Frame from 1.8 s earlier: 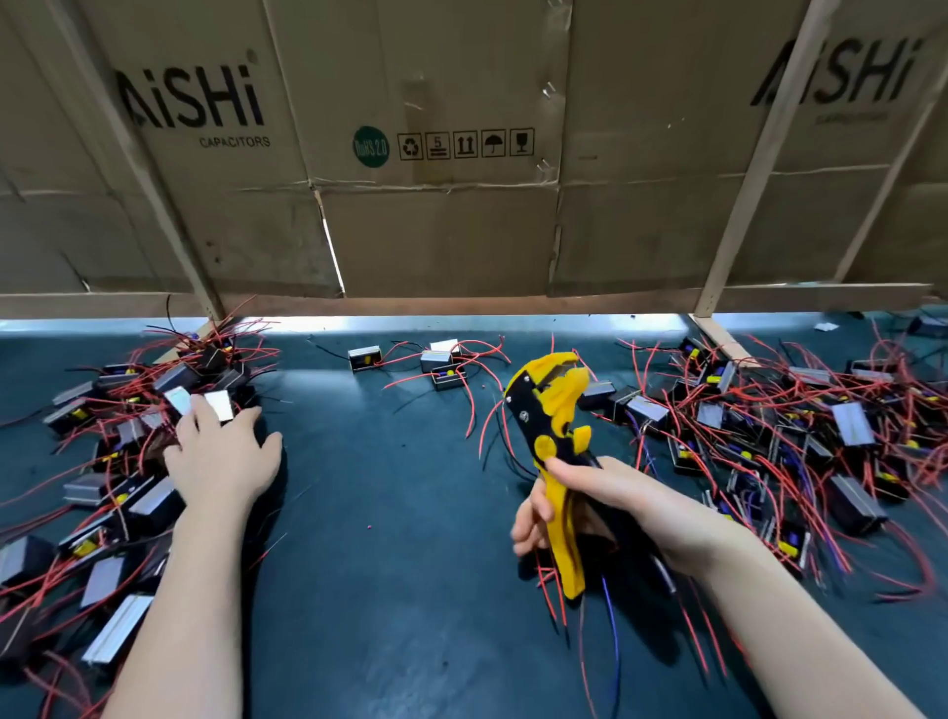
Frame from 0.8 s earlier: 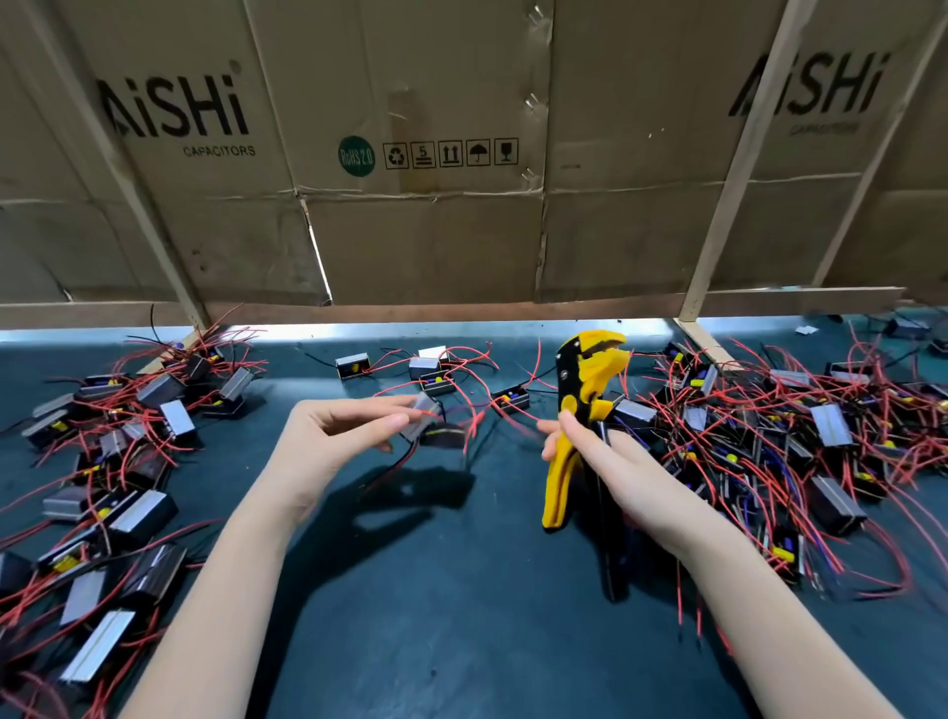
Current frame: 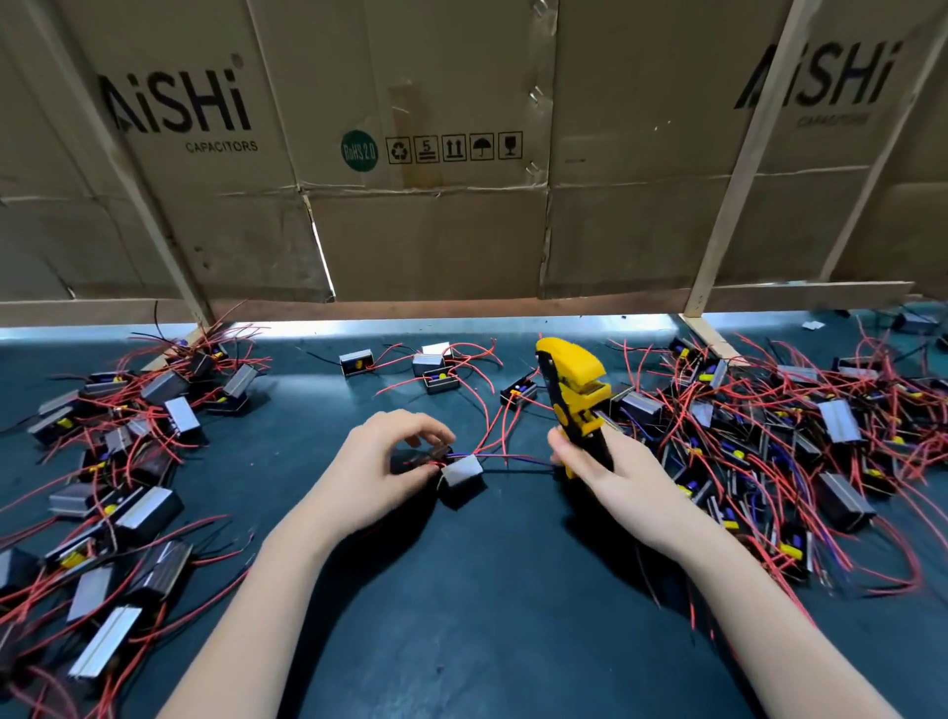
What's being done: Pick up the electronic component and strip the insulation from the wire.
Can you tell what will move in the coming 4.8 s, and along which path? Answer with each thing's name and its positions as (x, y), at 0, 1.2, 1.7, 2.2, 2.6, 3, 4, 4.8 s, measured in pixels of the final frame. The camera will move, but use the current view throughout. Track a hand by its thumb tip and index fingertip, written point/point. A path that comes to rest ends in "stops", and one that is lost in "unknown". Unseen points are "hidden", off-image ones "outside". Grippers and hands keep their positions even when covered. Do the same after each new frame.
yellow and black wire stripper: (575, 403) (651, 366) (601, 393) (658, 363) (607, 386) (577, 407) (570, 401) (558, 415)
black and silver component with red and blue wires: (461, 477) (417, 433) (423, 477) (405, 464) (392, 454) (440, 507) hidden hidden
left hand: (434, 471)/(447, 440) (432, 421)/(439, 394) (400, 451)/(427, 438) (397, 453)/(398, 447) (430, 443)/(432, 447) (454, 418)/(462, 423) (488, 440)/(492, 457) (491, 442)/(493, 459)
right hand: (550, 432)/(558, 456) (614, 389)/(600, 418) (580, 418)/(608, 427) (622, 391)/(629, 416) (590, 412)/(623, 432) (578, 442)/(626, 432) (592, 460)/(637, 414) (583, 460)/(620, 437)

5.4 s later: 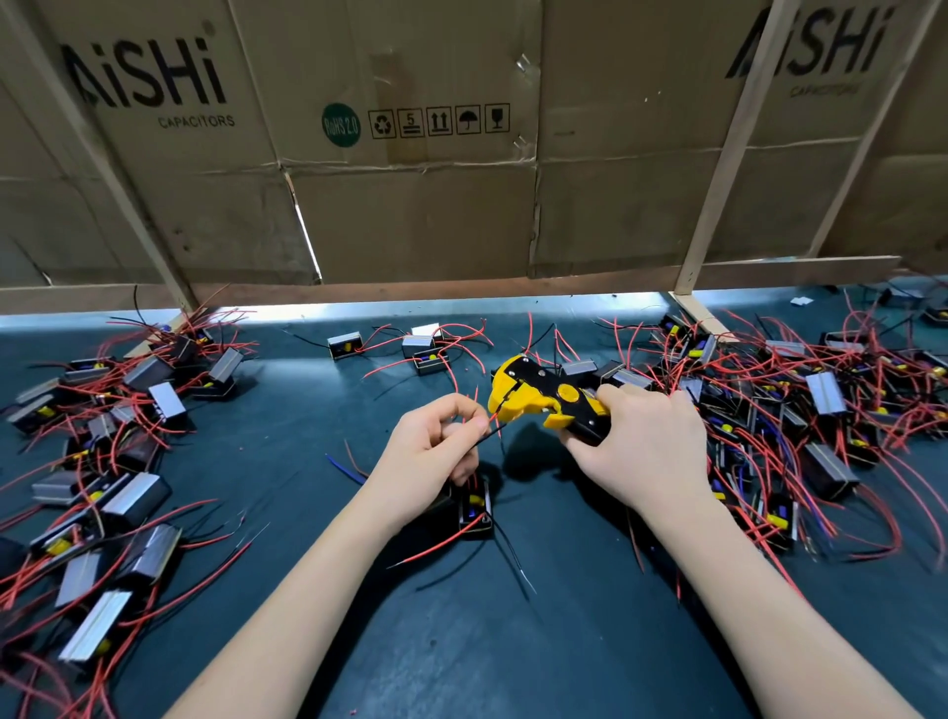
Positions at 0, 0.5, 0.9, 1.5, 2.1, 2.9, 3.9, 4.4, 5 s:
yellow and black wire stripper: (551, 397) (561, 388) (555, 395) (557, 398) (553, 403) (567, 387) stops
black and silver component with red and blue wires: hidden (430, 499) (434, 499) (432, 501) (438, 498) hidden hidden hidden (382, 459)
black and silver component with red wires: (476, 508) (476, 508) (476, 508) (476, 508) (476, 508) (476, 508) (451, 483) (476, 489) (532, 513)
left hand: (477, 420)/(479, 438) (478, 418)/(482, 443) (480, 422)/(484, 434) (463, 428)/(475, 433) (477, 423)/(475, 443) (450, 458)/(432, 434) (470, 435)/(475, 407) (456, 478)/(511, 471) (567, 523)/(575, 514)
right hand: (550, 427)/(602, 430) (569, 425)/(622, 408) (560, 426)/(610, 412) (564, 429)/(612, 414) (570, 444)/(614, 419) (569, 419)/(617, 405) (575, 419)/(618, 414) stops

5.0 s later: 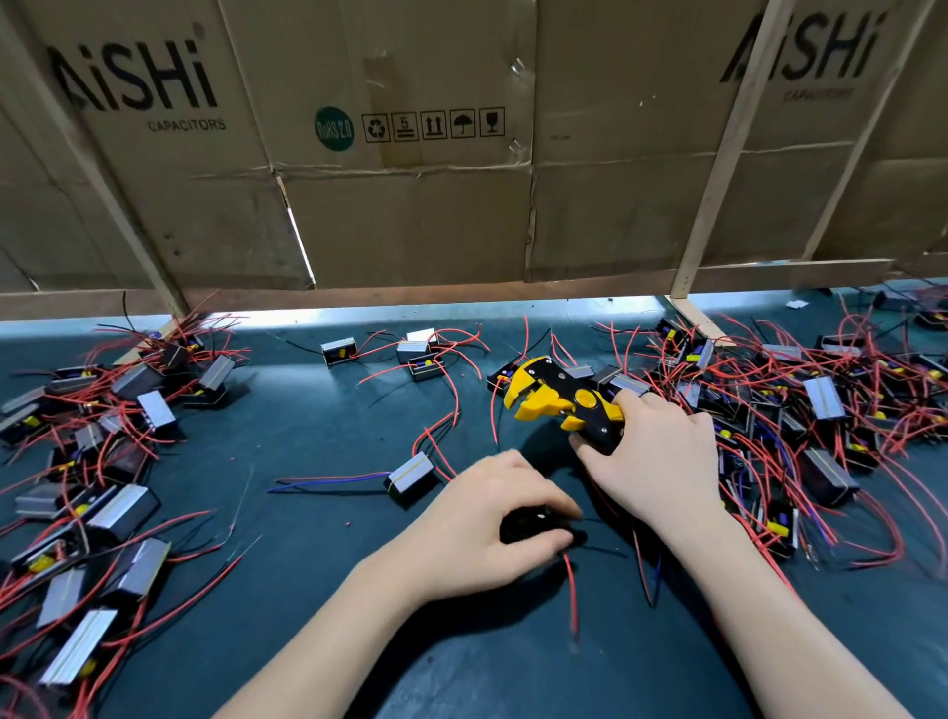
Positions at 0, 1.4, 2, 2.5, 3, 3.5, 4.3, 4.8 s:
yellow and black wire stripper: (567, 400) (548, 415) (568, 400) (566, 401) (565, 403) (554, 410) stops
black and silver component with red wires: (530, 523) (459, 507) (456, 520) (478, 510) (450, 506) hidden hidden hidden
left hand: (566, 534)/(574, 524) (480, 454)/(488, 477) (466, 497)/(492, 475) (522, 534)/(539, 517) (496, 483)/(488, 502) (491, 462)/(446, 512) stops
right hand: (573, 432)/(615, 418) (548, 444)/(597, 440) (568, 429)/(618, 416) (568, 429)/(615, 418) (569, 431)/(615, 415) (563, 443)/(607, 419) stops

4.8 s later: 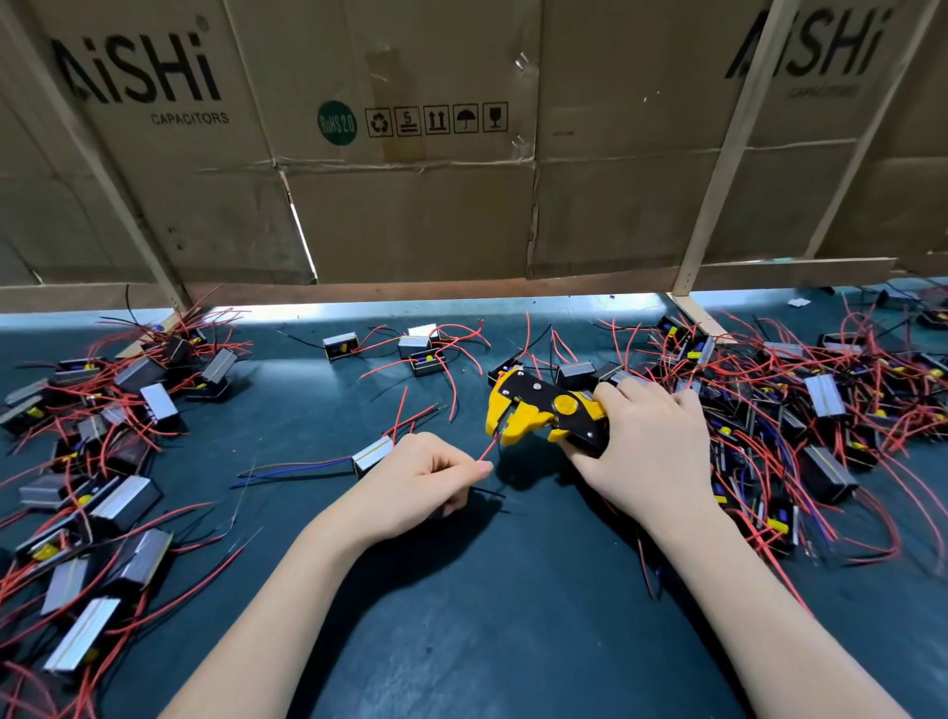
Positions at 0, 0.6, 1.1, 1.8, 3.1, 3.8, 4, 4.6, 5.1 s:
yellow and black wire stripper: (550, 409) (552, 408) (566, 392) (598, 366) (596, 359) (596, 360) (594, 365) (542, 403) (540, 404)
black and silver component with red wires: hidden hidden (365, 406) (523, 423) hidden hidden hidden hidden hidden
black and silver component with red wires: hidden hidden hidden hidden (251, 384) (430, 442) (429, 442) (423, 441) (459, 463)
left hand: (491, 462)/(442, 509) (493, 461)/(443, 507) (417, 390)/(382, 391) (526, 447)/(509, 419) (259, 394)/(279, 372) (409, 431)/(418, 431) (389, 403)/(381, 395) (455, 441)/(460, 435) (464, 436)/(469, 440)
right hand: (558, 441)/(605, 422) (551, 437)/(603, 436) (567, 420)/(616, 407) (586, 393)/(625, 394) (589, 391)/(624, 390) (592, 392)/(627, 387) (580, 386)/(624, 390) (570, 447)/(606, 419) (569, 449)/(601, 420)

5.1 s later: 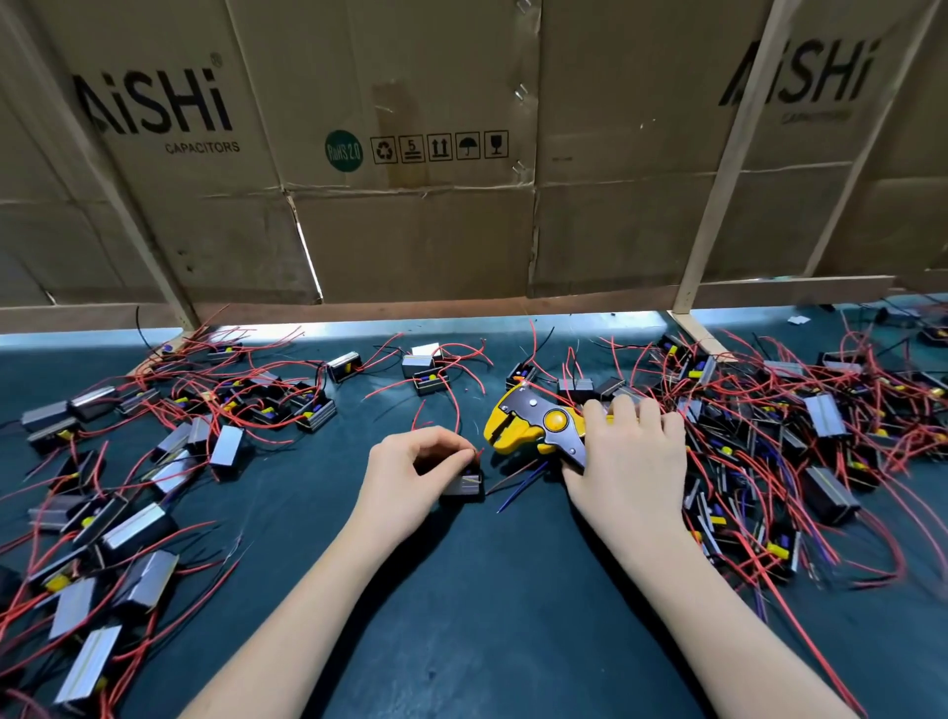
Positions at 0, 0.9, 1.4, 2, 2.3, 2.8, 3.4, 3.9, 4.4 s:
yellow and black wire stripper: (542, 424) (533, 437) (554, 408) (553, 403) (562, 404) (561, 405) (559, 409) (555, 414) (557, 416)
black and silver component with red wires: (462, 483) (461, 484) (454, 478) (426, 463) (430, 465) (436, 478) (437, 467) (456, 485) (463, 492)
left hand: (467, 456)/(472, 461) (464, 467)/(468, 469) (483, 484)/(474, 468) (461, 463)/(461, 465) (459, 465)/(462, 465) (476, 489)/(452, 474) (487, 468)/(465, 472) (477, 460)/(466, 465) (477, 462)/(471, 469)
right hand: (571, 469)/(603, 440) (540, 456)/(586, 453) (563, 442)/(608, 423) (554, 437)/(594, 421) (563, 437)/(604, 420) (563, 438)/(604, 425) (561, 437)/(599, 422) (567, 450)/(603, 426) (580, 455)/(615, 424)

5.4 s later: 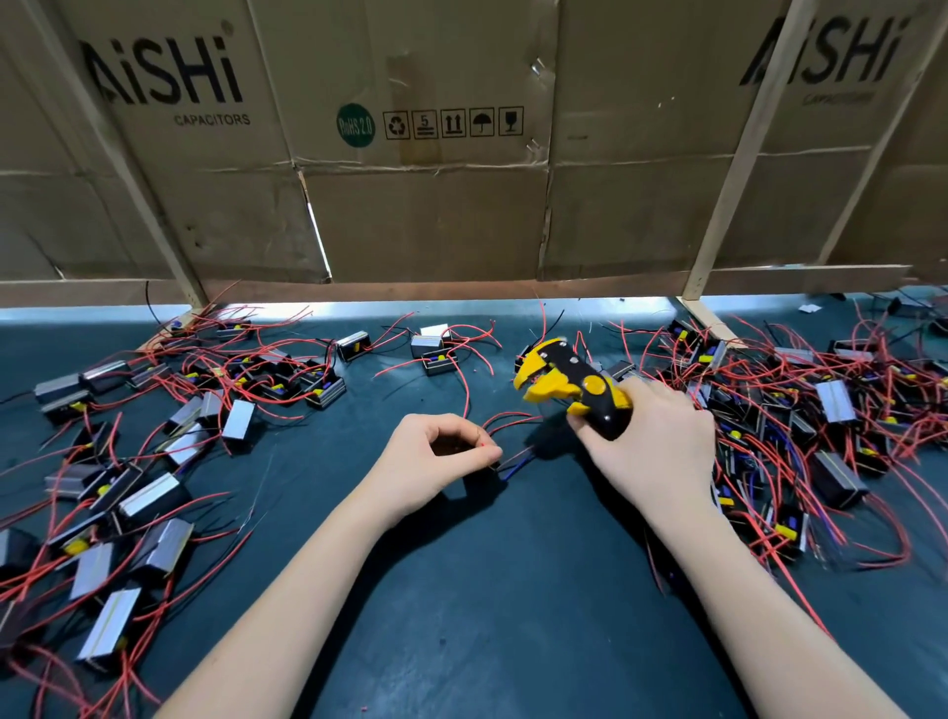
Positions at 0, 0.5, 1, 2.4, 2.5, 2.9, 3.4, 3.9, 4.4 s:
yellow and black wire stripper: (578, 385) (543, 417) (581, 385) (545, 421) (543, 417) (543, 416) (553, 408) (663, 334) (728, 323)
black and silver component with red wires: (477, 477) (470, 466) (465, 458) (471, 455) (470, 452) (471, 454) (472, 455) (513, 450) hidden
left hand: (493, 456)/(488, 459) (482, 434)/(479, 448) (471, 424)/(472, 438) (490, 473)/(485, 449) (492, 471)/(486, 447) (489, 473)/(483, 448) (488, 478)/(482, 451) (533, 470)/(519, 448) (634, 397)/(600, 320)
right hand: (575, 412)/(619, 407) (555, 446)/(581, 418) (587, 408)/(627, 401) (547, 443)/(587, 426) (546, 440)/(589, 426) (550, 448)/(597, 440) (566, 435)/(611, 417) (645, 364)/(692, 360) (708, 336)/(748, 357)

